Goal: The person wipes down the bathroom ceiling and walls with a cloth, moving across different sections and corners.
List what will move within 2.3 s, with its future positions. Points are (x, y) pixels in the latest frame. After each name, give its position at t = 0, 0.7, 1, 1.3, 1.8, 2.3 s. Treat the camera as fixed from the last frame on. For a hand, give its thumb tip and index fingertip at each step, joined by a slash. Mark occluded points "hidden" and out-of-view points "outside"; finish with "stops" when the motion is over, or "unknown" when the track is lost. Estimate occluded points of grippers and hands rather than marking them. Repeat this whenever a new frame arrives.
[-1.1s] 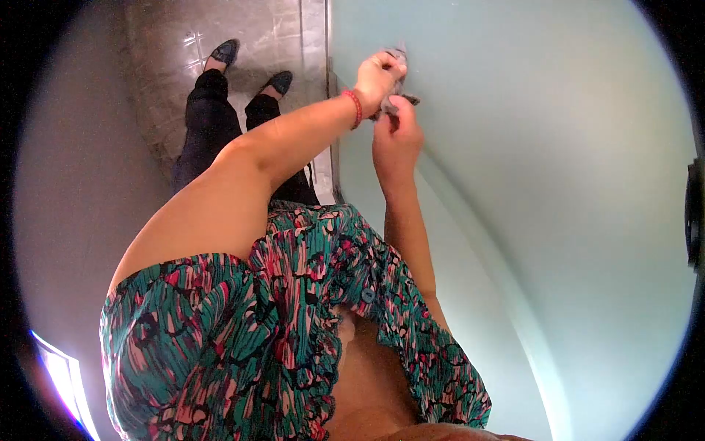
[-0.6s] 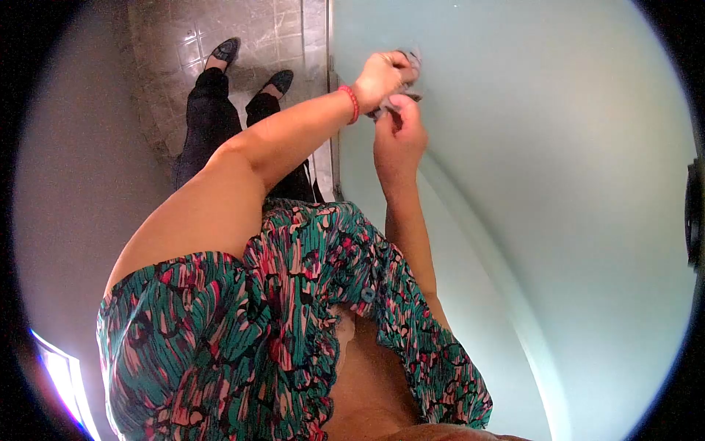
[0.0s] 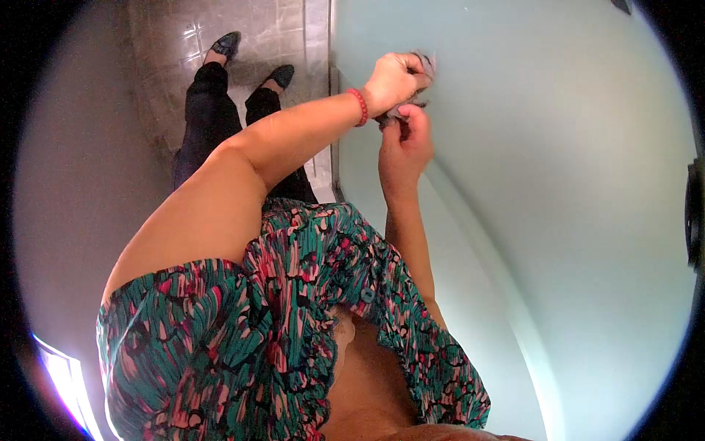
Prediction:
small gray cleaning cloth: (412, 95) (423, 36) (417, 25) (420, 31) (436, 51) (449, 28)
left hand: (427, 78)/(421, 76) (443, 9)/outside outside (449, 5)/(448, 0) (459, 34)/(454, 26) (468, 2)/outside
right hand: (392, 117)/(402, 105) (397, 66)/(409, 49) (393, 59)/(403, 43) (399, 63)/(407, 52) (406, 71)/(413, 67) (424, 58)/(434, 46)

